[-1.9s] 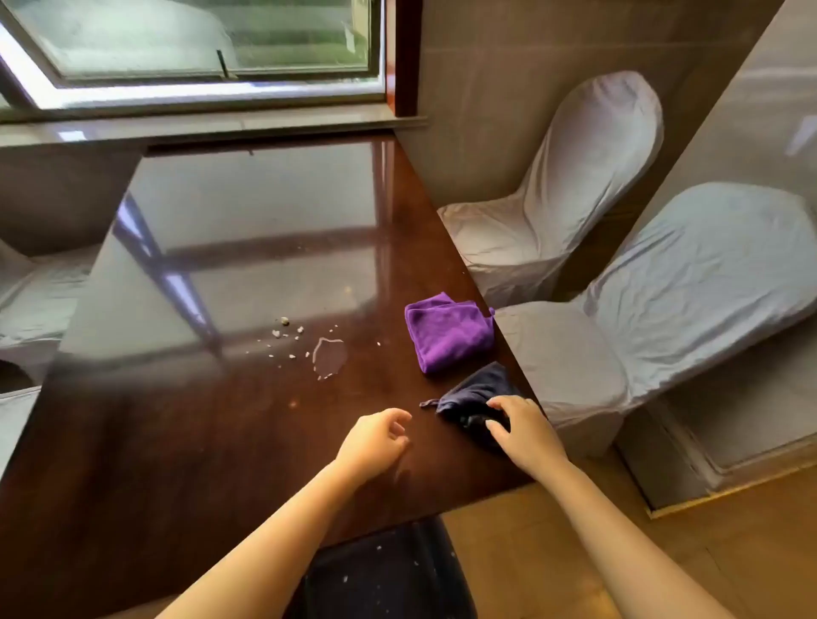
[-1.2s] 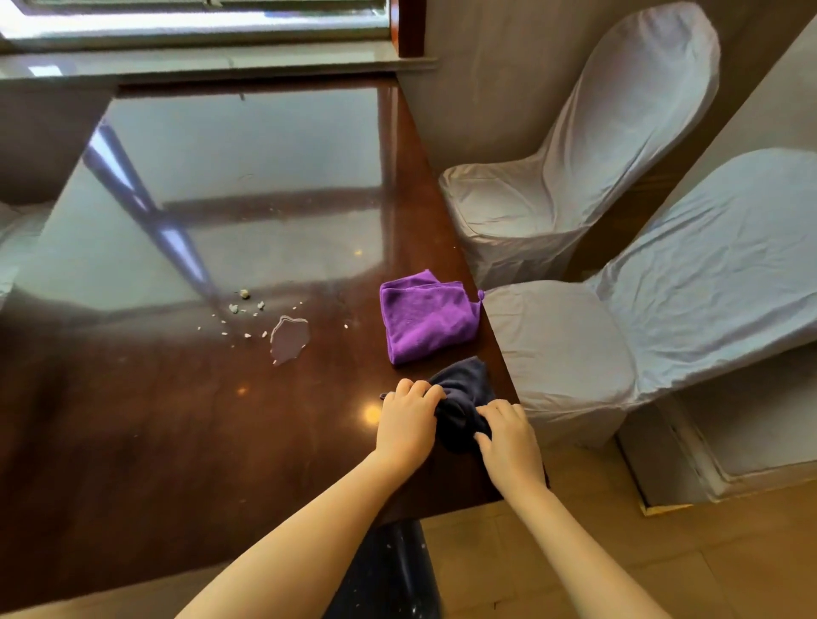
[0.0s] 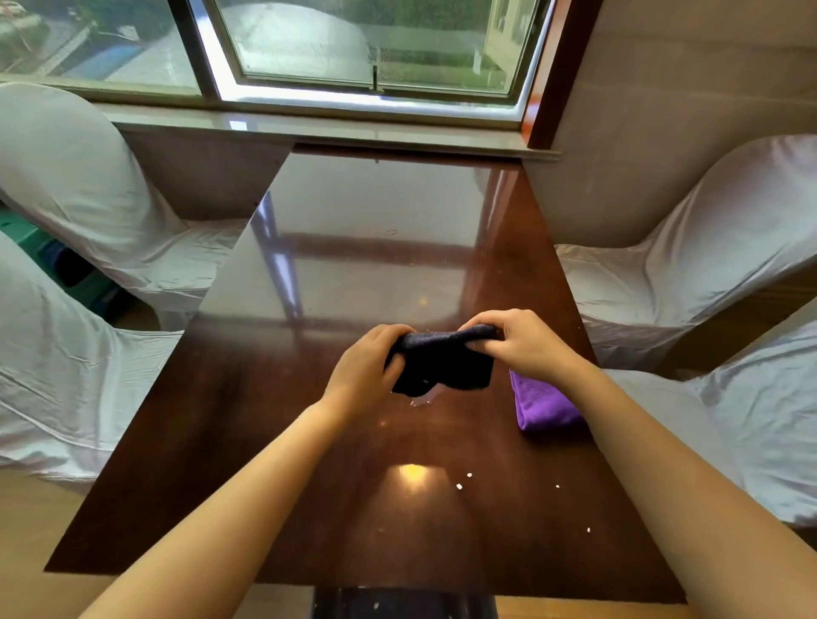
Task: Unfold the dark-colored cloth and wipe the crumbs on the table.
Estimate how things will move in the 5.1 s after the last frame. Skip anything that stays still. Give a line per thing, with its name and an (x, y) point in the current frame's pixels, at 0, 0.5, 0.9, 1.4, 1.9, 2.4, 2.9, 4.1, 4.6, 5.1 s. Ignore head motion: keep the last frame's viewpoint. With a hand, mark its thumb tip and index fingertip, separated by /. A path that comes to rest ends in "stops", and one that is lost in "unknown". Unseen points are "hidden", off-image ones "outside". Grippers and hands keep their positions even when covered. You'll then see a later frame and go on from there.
dark gray cloth: (442, 360) (449, 323) (484, 298) (465, 360) (463, 343) (409, 318) (373, 348) (435, 385) (377, 365) (410, 426)
white crumbs: (388, 352) (388, 352) (388, 352) (388, 352) (388, 352) (378, 345) hidden (367, 401) (367, 405) (384, 470)
left hand: (397, 351)/(410, 329) (402, 288)/(409, 288) (442, 271)/(450, 274) (430, 374)/(442, 369) (303, 374)/(290, 349) (302, 375)/(287, 348) (296, 372)/(289, 348) (309, 424)/(294, 393) stops
right hand: (470, 342)/(458, 334) (486, 308)/(479, 299) (518, 295)/(510, 285) (486, 389)/(482, 363) (440, 346)/(460, 320) (393, 327)/(390, 302) (363, 363)/(351, 337) (412, 388)/(416, 353) (361, 378)/(346, 351) (400, 447)/(375, 423)

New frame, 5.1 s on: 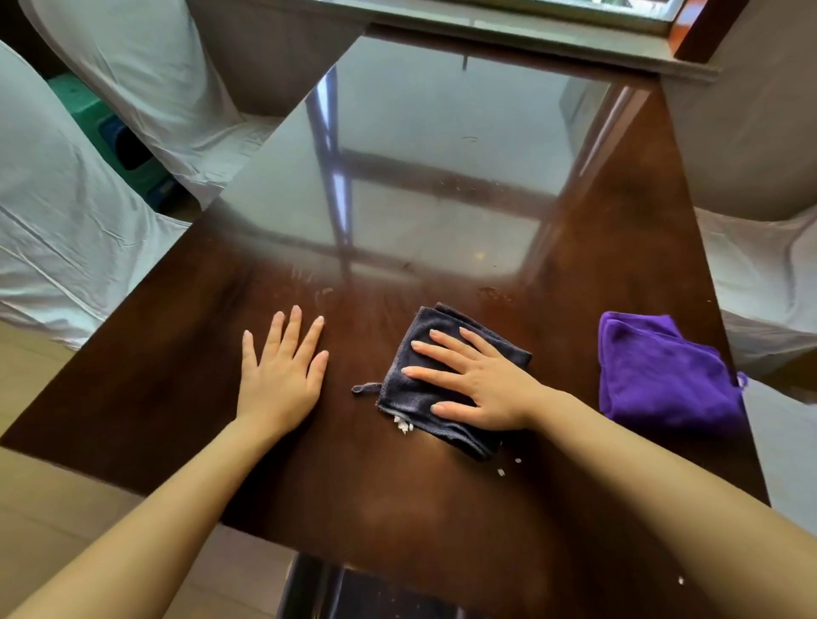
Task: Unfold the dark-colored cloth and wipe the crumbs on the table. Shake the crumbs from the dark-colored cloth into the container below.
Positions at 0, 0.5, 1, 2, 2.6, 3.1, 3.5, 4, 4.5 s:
dark gray cloth: (451, 378) (452, 476) (431, 553) (477, 605) (673, 530) (468, 524) (367, 587) outside (632, 582)
white crumbs: (405, 425) hidden hidden outside stops
left hand: (322, 353)/(314, 313) (335, 406)/(327, 357) (336, 409)/(331, 361) (357, 423)/(352, 373) (351, 423)/(345, 373) stops
right hand: (432, 402)/(405, 364) (414, 509)/(401, 444) (385, 573)/(381, 531) (518, 603)/(494, 547) (708, 528)/(689, 492) (451, 525)/(443, 488) (341, 591)/(326, 553) outside/(751, 604) (582, 584)/(596, 519)

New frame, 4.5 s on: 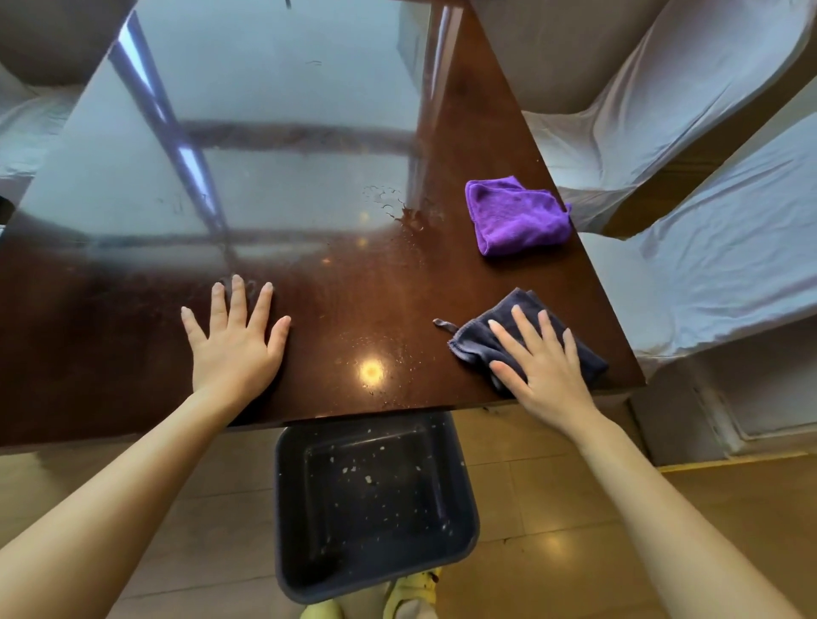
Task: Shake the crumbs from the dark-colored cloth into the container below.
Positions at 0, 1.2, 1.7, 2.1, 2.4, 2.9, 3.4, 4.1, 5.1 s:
dark gray cloth: (525, 342) (371, 397) (381, 406) (372, 412) (366, 424) (365, 435) (393, 428) (401, 415) (570, 287)
left hand: (285, 318)/(264, 283) (302, 306)/(295, 267) (351, 376)/(382, 363) (354, 371)/(387, 367) (349, 399)/(381, 391) (333, 426)/(334, 424) (344, 436)/(353, 428) (365, 401)/(375, 393) (581, 245)/(579, 239)
right hand: (494, 356)/(494, 318) (372, 395)/(344, 372) (386, 379)/(362, 367) (404, 410)/(406, 372) (408, 421)/(402, 400) (397, 436)/(378, 433) (429, 415)/(405, 404) (422, 462)/(427, 410) (642, 265)/(630, 251)

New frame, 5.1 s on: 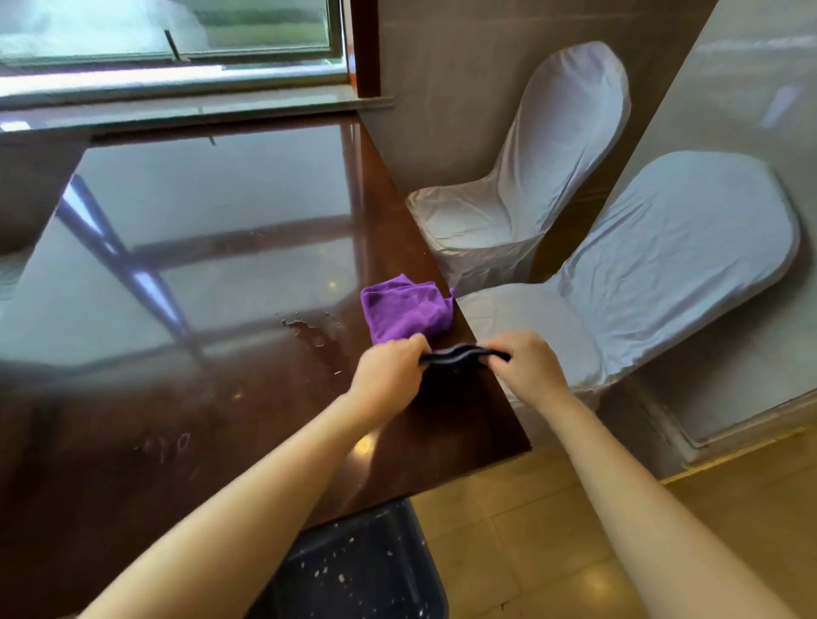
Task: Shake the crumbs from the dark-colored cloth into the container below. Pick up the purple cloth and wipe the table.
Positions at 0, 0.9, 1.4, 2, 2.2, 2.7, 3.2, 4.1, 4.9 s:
dark gray cloth: (456, 370) (454, 407) stops
purple cloth: (407, 310) (406, 312) (368, 331) (286, 292) (276, 274) (179, 312) (298, 273) (267, 375) (262, 485)
left hand: (424, 357)/(425, 350) (201, 416)/(181, 393) (116, 400)/(88, 381) (119, 392)/(91, 377) (119, 390)/(92, 376) (120, 391)/(95, 377) (120, 390)/(91, 373) (118, 424)/(88, 401) (123, 476)/(95, 449)
right hand: (485, 358)/(476, 346) (388, 318)/(393, 295) (338, 345)/(340, 314) (251, 304)/(255, 276) (238, 282)/(247, 257) (137, 329)/(143, 300) (260, 278)/(277, 257) (236, 397)/(235, 358) (202, 523)/(223, 472)

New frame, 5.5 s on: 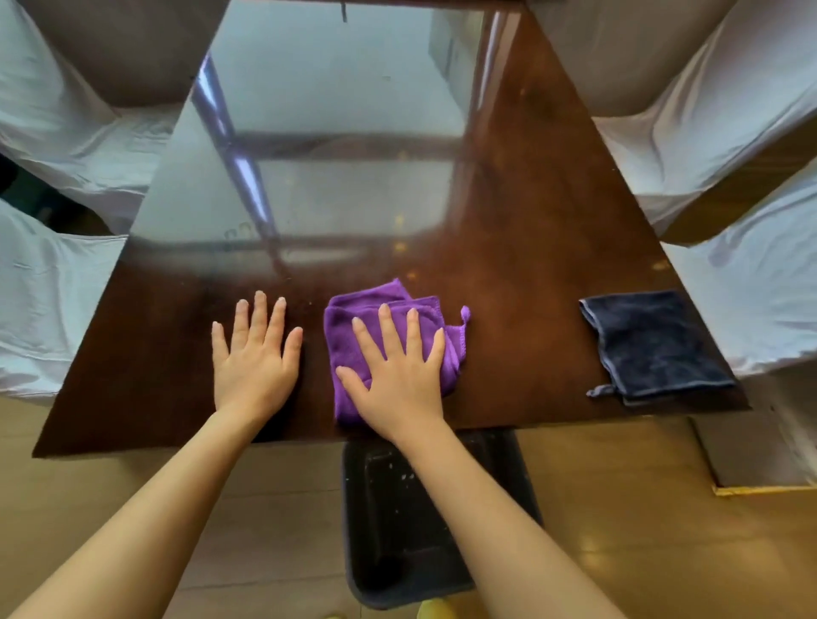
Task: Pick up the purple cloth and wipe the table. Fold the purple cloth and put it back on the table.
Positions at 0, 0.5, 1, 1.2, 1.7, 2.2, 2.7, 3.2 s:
purple cloth: (392, 351) (459, 396) (553, 400) (555, 428) (639, 374) (689, 236) (670, 145) (612, 236)
left hand: (295, 331)/(277, 298) (453, 459)/(447, 385) (520, 431)/(538, 390) (523, 444)/(539, 416) (574, 386)/(582, 319) (627, 192)/(640, 191) (649, 115)/(663, 120) (589, 272)/(593, 249)
right hand: (342, 365)/(359, 314) (457, 462)/(449, 381) (583, 450)/(576, 390) (598, 468)/(586, 429) (671, 337)/(644, 317) (746, 193)/(733, 190) (717, 121)/(705, 120) (647, 270)/(634, 243)

